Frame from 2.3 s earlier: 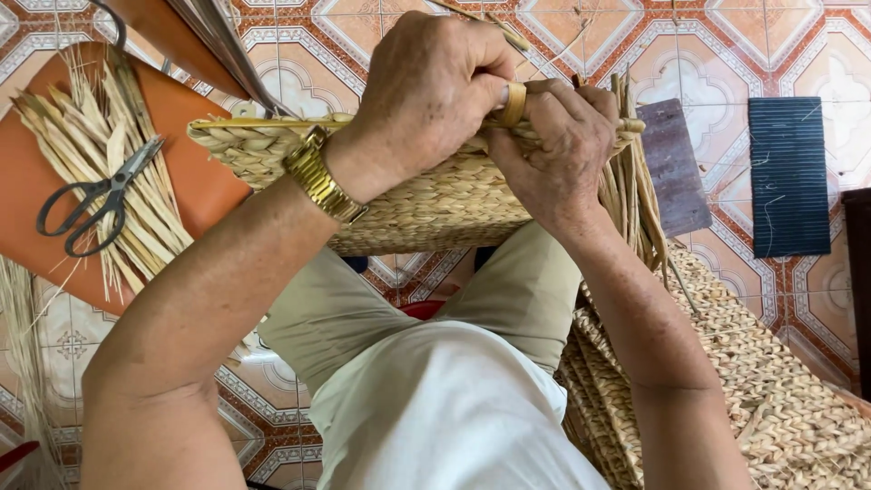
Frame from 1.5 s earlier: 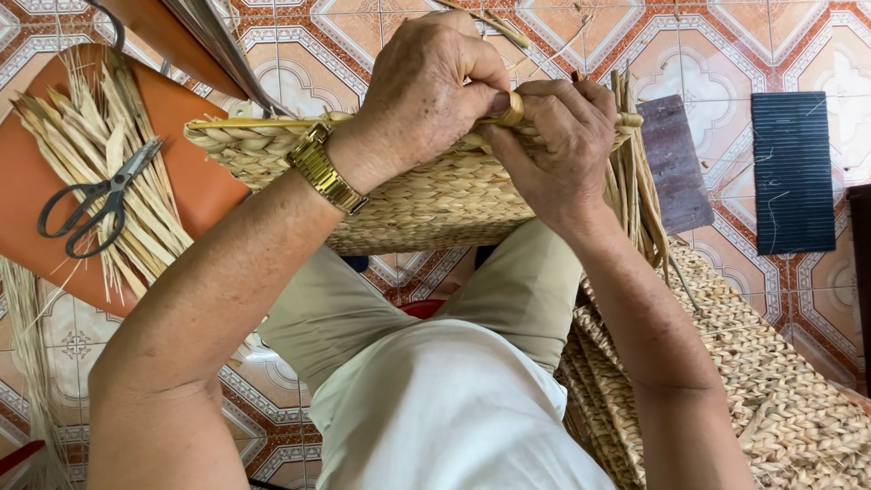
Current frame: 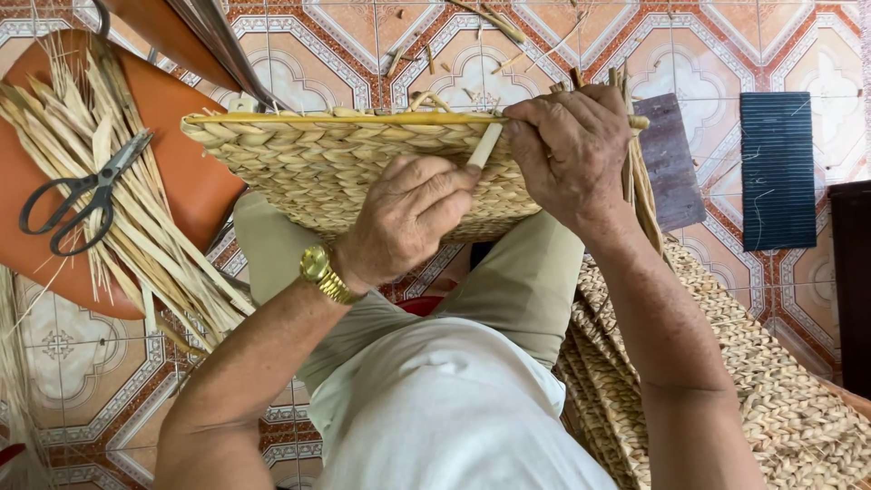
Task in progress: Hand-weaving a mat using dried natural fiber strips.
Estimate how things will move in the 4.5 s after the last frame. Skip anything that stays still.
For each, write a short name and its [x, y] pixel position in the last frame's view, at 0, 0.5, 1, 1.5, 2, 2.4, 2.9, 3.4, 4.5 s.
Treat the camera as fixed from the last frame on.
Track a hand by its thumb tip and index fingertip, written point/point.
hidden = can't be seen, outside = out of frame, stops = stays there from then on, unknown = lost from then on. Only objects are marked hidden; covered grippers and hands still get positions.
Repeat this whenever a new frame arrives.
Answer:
short dried fiber strip: [483, 147] [529, 52] [512, 104] [509, 103] [504, 101] [503, 100] [500, 101] [494, 102] [469, 151]
left hand: [472, 205]/[470, 200] [505, 85]/[511, 77] [508, 80]/[500, 87] [503, 80]/[497, 78] [488, 75]/[492, 75] [494, 74]/[493, 73] [489, 77]/[481, 84] [482, 102]/[475, 98] [455, 186]/[460, 175]
right hand: [509, 120]/[515, 122] [489, 130]/[511, 131] [485, 123]/[508, 130] [490, 122]/[506, 123] [489, 125]/[510, 133] [491, 122]/[511, 134] [488, 124]/[513, 136] [497, 105]/[501, 92] [509, 111]/[505, 110]

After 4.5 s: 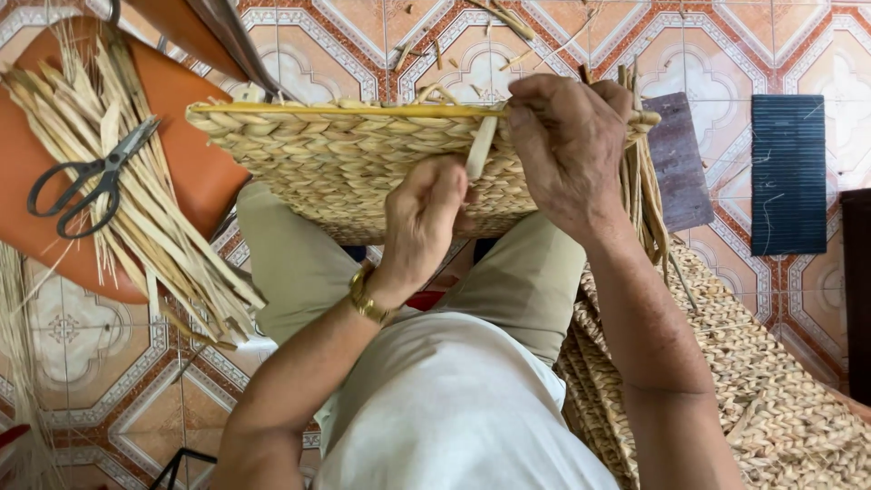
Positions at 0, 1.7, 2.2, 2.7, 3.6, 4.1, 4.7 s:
woven fiber mat panel with yellow rim: [411, 161] [412, 153] [390, 172] stops
long dried fiber strip: hidden hidden [185, 198] [207, 182] [271, 232] [270, 250] [266, 246]
dark-handled scissors: [102, 171] [118, 149] [98, 156] [70, 166] stops
left hand: [465, 182]/[469, 171] [116, 132]/[121, 146] unknown
right hand: [522, 108]/[518, 106] [544, 102]/[532, 99] [271, 270]/[260, 218] [304, 243]/[281, 208] [363, 295]/[339, 269] [390, 312]/[360, 289] [390, 313]/[362, 293]

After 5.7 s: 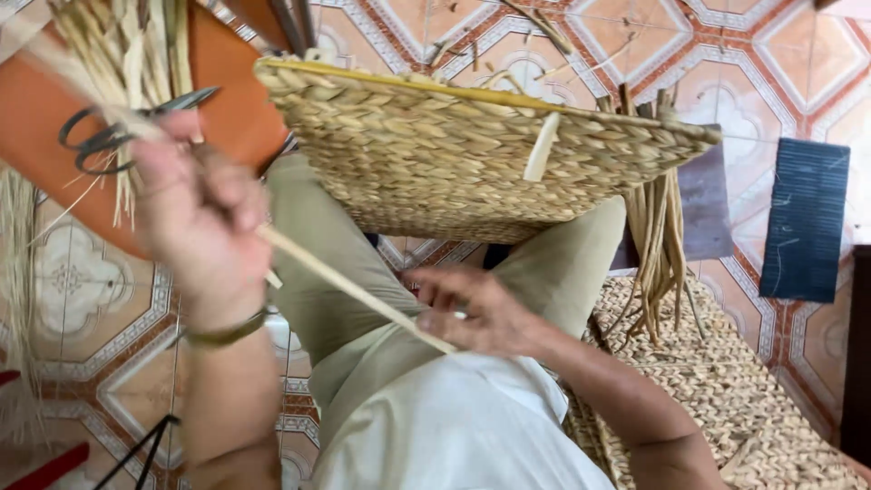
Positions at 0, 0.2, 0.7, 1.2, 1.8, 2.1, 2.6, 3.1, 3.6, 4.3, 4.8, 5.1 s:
woven fiber mat panel with yellow rim: [456, 161] [456, 161] [496, 162] [502, 157] [508, 153] [505, 159] [510, 155] [504, 163] [503, 165] [495, 166] [497, 161] [502, 162]
short dried fiber strip: [542, 147] [542, 147] [542, 147] [542, 147] [585, 117] [605, 103] hidden hidden hidden [580, 144] [579, 144] [585, 136]
long dried fiber strip: [259, 229] [382, 222] [468, 123] [398, 127] [418, 132] [343, 119] [397, 132] [458, 143] [453, 132] [454, 142] [460, 118] [462, 119]
left hand: [158, 154]/[205, 146] [314, 204]/[318, 185] [495, 132]/[480, 128] [544, 161]/[553, 134] [585, 171]/[586, 158] [609, 79]/[592, 80] [599, 141]/[595, 136] [528, 166]/[574, 133] [543, 156]/[579, 118] [572, 154]/[575, 125] [578, 154]/[572, 159] [576, 150]/[576, 163]
right hand: [430, 319]/[416, 277] [602, 166]/[613, 145] [615, 118]/[610, 108] [598, 125]/[603, 112] [607, 121]/[606, 103] [600, 136]/[604, 116] [595, 123]/[604, 109] [594, 134]/[598, 113] [600, 125]/[603, 112] [601, 150]/[577, 126] [602, 146]/[587, 132] [589, 146]/[598, 121]

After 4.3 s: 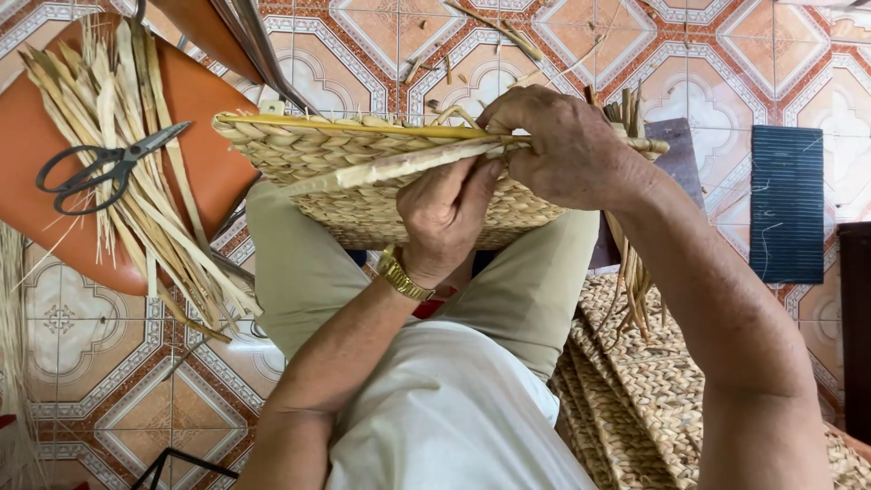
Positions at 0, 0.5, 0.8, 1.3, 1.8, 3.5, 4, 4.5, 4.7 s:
woven fiber mat panel with yellow rim: [429, 184] [426, 179] [430, 180] [437, 181] [439, 179] [436, 171] [440, 172] stops
long dried fiber strip: [388, 167] [386, 146] [386, 146] [463, 139] [435, 176] [512, 37] [582, 37] [562, 37] [566, 39]
left hand: [494, 161]/[486, 136] [498, 161]/[495, 166] [497, 157]/[501, 169] [450, 150]/[448, 125] [431, 181]/[427, 172] unknown
right hand: [525, 153]/[499, 134] [521, 150]/[505, 138] [508, 152]/[510, 128] [501, 132]/[509, 130] [514, 122]/[517, 123] [480, 130]/[502, 131] [500, 142]/[512, 129] [502, 128]/[518, 118] [502, 133]/[522, 120]

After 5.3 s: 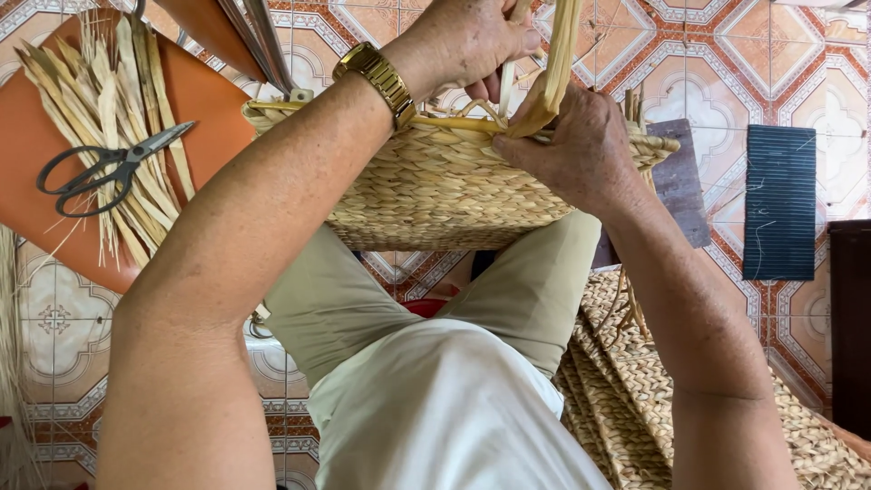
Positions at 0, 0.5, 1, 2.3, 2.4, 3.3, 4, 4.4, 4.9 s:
long dried fiber strip: [561, 48] [548, 61] [546, 63] [535, 59] [537, 58] [555, 55] [529, 58] [520, 59] [522, 61]
left hand: [537, 34]/[519, 45] [547, 46]/[529, 66] [514, 109]/[510, 84] [516, 113]/[521, 99] [516, 115]/[520, 102] [507, 113]/[494, 100] [503, 109]/[495, 115] [496, 83]/[476, 80] [487, 82]/[467, 72]
right hand: [499, 146]/[526, 125] [501, 146]/[527, 126] [506, 144]/[518, 122] [509, 137]/[526, 120] [508, 135]/[529, 124] [509, 136]/[519, 123] [503, 138]/[505, 120] stops

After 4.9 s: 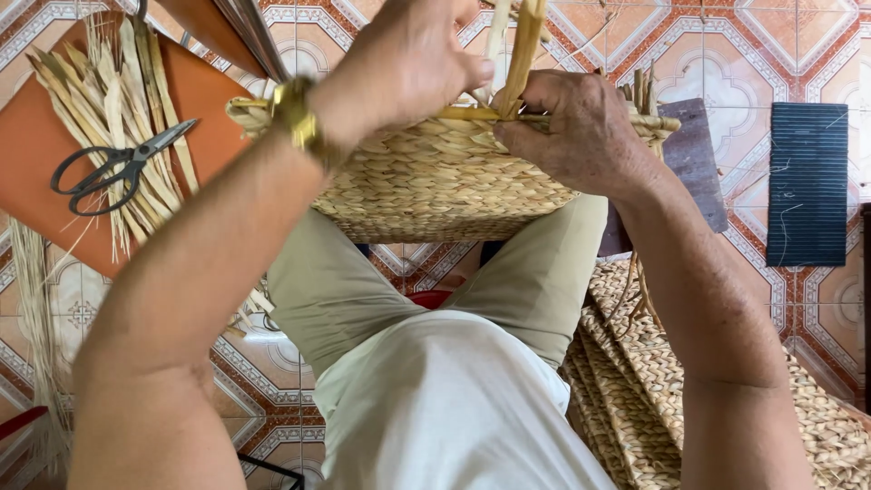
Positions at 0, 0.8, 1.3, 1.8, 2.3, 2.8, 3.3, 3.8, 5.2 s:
long dried fiber strip: [524, 48] [519, 42] [475, 212] [462, 255] [450, 301] [455, 305] [434, 296] [408, 297] hidden
left hand: [488, 70]/[467, 61] [484, 150]/[480, 141] [437, 353]/[433, 355] [420, 415]/[410, 419] [383, 362]/[366, 349] [470, 221]/[474, 202] [462, 247]/[458, 235] [440, 229]/[437, 222] unknown
right hand: [504, 131]/[508, 114] [515, 125]/[520, 134] [513, 111]/[525, 115] [490, 133]/[506, 114] [496, 108]/[508, 107] [505, 126]/[508, 105] [503, 120]/[504, 110] [496, 132]/[513, 113] [491, 131]/[508, 116]

